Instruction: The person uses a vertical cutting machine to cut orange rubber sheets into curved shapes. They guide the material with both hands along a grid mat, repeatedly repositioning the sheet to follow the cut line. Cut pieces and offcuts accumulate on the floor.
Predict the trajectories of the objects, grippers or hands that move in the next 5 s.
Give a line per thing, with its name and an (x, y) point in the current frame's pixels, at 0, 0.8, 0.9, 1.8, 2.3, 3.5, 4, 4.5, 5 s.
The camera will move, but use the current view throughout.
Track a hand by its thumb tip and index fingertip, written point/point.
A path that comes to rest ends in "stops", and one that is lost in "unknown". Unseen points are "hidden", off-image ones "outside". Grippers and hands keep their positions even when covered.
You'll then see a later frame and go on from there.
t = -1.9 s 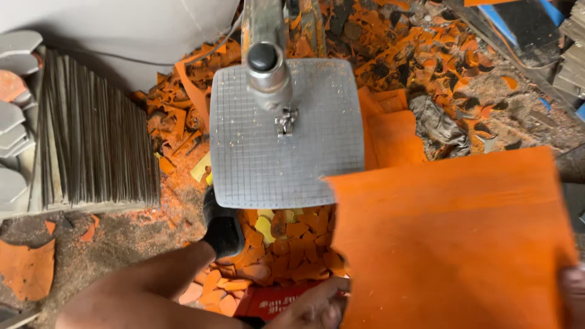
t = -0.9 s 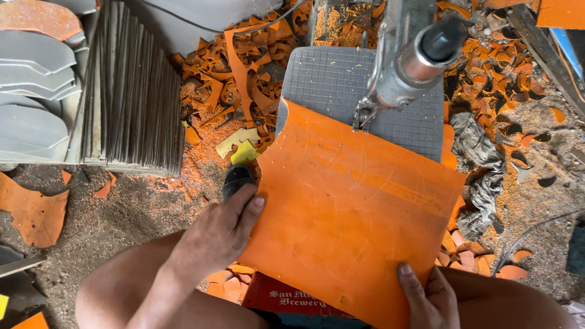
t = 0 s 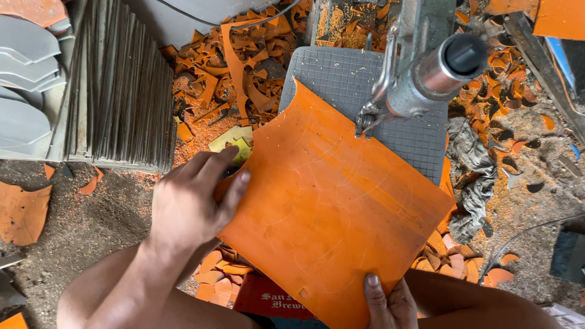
orange rubber sheet: (334, 203) (340, 198) (341, 198) (352, 178) (357, 172) (373, 153) (375, 147) (373, 137) (371, 134)
left hand: (249, 176)/(240, 158) (287, 225)/(282, 202) (287, 221)/(282, 200) (311, 211)/(305, 193) (333, 218)/(323, 192) (413, 253)/(400, 206) (436, 247)/(425, 196) (470, 253)/(441, 188) (423, 244)/(396, 182)
right hand: (372, 277)/(379, 259) (396, 258)/(390, 243) (396, 256)/(390, 244) (433, 211)/(419, 221) (448, 176)/(436, 194) (464, 99)/(470, 129) (468, 76)/(462, 81) (450, 64)/(456, 60) (448, 92)/(463, 77)

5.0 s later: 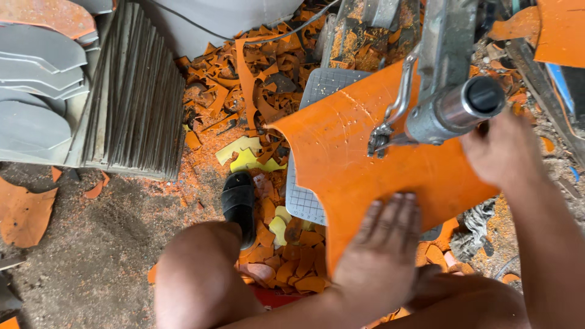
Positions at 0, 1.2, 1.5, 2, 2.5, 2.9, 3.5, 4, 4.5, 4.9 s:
orange rubber sheet: (384, 155) (383, 163) (380, 160) (381, 138) (372, 121) (366, 116) (361, 106) (349, 97) (331, 105) (324, 103)
left hand: (437, 266)/(410, 204) (340, 168)/(348, 135) (342, 162)/(348, 129) (342, 149)/(349, 117) (344, 143)/(345, 104) (347, 145)/(333, 103) (352, 139)/(332, 99) (333, 171)/(355, 142) (353, 168)/(356, 131) (353, 160)/(359, 124)
right hand: (458, 118)/(473, 104) (424, 193)/(444, 170) (430, 183)/(446, 159) (436, 166)/(449, 144) (448, 145)/(436, 126) (431, 105)/(424, 98) (411, 48)/(404, 40) (414, 80)/(411, 66) (388, 70)/(383, 55) (396, 68)/(389, 51)

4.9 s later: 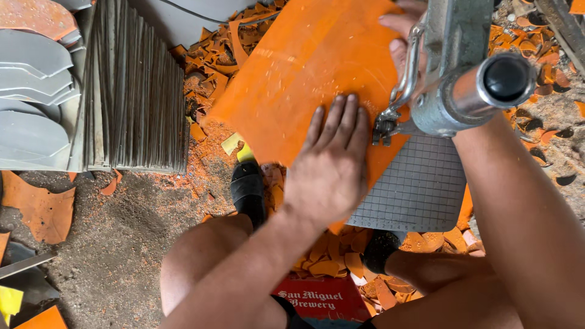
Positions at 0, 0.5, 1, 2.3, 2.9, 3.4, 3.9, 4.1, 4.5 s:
orange rubber sheet: (320, 87) (364, 65) (366, 50) (296, 40) (270, 163) (370, 218) (337, 174) (319, 125) (328, 75)
orange rubber piece with scalloped edge: hidden hidden hidden outside (489, 146) stops
left hand: (355, 149)/(359, 108) (354, 111)/(384, 81) (352, 92)/(388, 57) (286, 50)/(283, 36) (240, 184)/(246, 168) (360, 221)/(349, 167) (348, 225)/(356, 156) (348, 198)/(348, 144) (356, 165)/(368, 120)
right hand: (401, 39)/(392, 20) (438, 47)/(459, 15) (433, 21)/outside outside outside (438, 205)/(441, 181) (434, 189)/(432, 174) (407, 184)/(409, 171) (398, 166)/(399, 155)

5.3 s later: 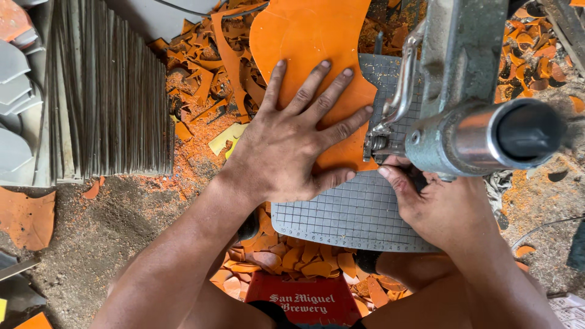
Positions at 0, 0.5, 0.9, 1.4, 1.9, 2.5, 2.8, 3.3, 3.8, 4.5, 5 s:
orange rubber sheet: (313, 73) (315, 68) (292, 81) (272, 101) (262, 129) (270, 148) (349, 247) (349, 243) (343, 236) stops
left hand: (355, 179)/(367, 113) (339, 177)/(365, 115) (332, 175)/(362, 119) (343, 176)/(352, 106) (347, 177)/(337, 106) (356, 172)/(321, 110) (360, 237)/(321, 175) (337, 328)/(327, 248) (325, 312)/(322, 244) (322, 310)/(320, 247) (327, 308)/(324, 245)
right hand: (383, 173)/(393, 163) (393, 167)/(396, 160) (405, 158)/(400, 146) (409, 148)/(414, 129) (401, 138)/(402, 127) (398, 146)/(402, 132) (382, 207)/(383, 185) (384, 210)/(391, 186) (384, 204)/(390, 180) (382, 206)/(390, 181) (384, 199)/(391, 178)

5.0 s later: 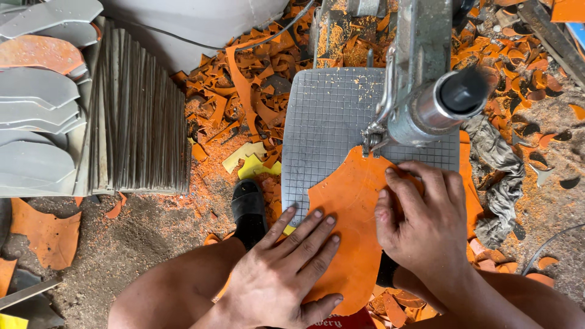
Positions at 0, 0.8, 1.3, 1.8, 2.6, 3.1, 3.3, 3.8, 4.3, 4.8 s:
orange rubber sheet: (352, 227) (361, 221) (359, 216) (370, 207) (378, 192) (384, 187) (387, 185) (395, 177) (397, 172) (406, 169)
left hand: (337, 298)/(331, 238) (356, 281)/(353, 242) (351, 269)/(352, 234) (345, 259)/(350, 224) (375, 251)/(371, 218) (393, 246)/(387, 218) (398, 243)/(391, 216) (420, 243)/(411, 218) (443, 243)/(445, 212) (359, 218)/(348, 175)
right hand: (385, 193)/(390, 174) (396, 174)/(396, 161) (395, 167)/(396, 154) (386, 223)/(406, 190) (399, 191)/(409, 165) (404, 175)/(411, 150) (406, 170)/(412, 145) (409, 158)/(414, 135) (422, 153)/(428, 130) (372, 220)/(409, 167)

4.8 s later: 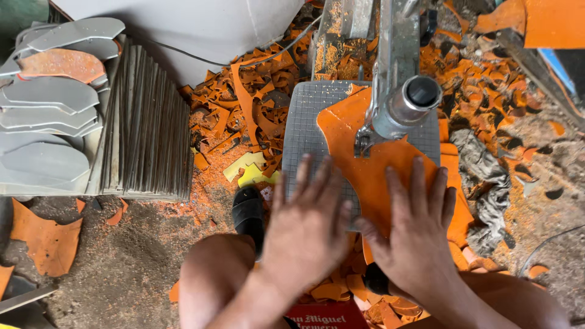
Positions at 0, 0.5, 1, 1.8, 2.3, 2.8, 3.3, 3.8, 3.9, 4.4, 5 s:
orange rubber sheet: (393, 169) (387, 160) (385, 151) (374, 137) (363, 130) (361, 126) (361, 117) (360, 109) (362, 99) (422, 102) (397, 185)
left hand: (351, 211)/(341, 173) (343, 203)/(331, 164) (347, 202)/(334, 165) (330, 156)/(325, 144) (335, 141)/(328, 102) (336, 136)/(331, 99) (335, 131)/(336, 89) (334, 120)/(338, 80) (336, 111)/(339, 72) (324, 165)/(298, 115) (417, 270)/(393, 197)
right hand: (364, 216)/(395, 167) (367, 203)/(386, 166) (377, 196)/(387, 155) (399, 183)/(402, 138) (406, 155)/(408, 131) (415, 136)/(418, 123) (419, 126)/(421, 115) (414, 115)/(413, 94) (414, 112)/(413, 92) (450, 121)/(484, 109) (433, 239)/(451, 227)

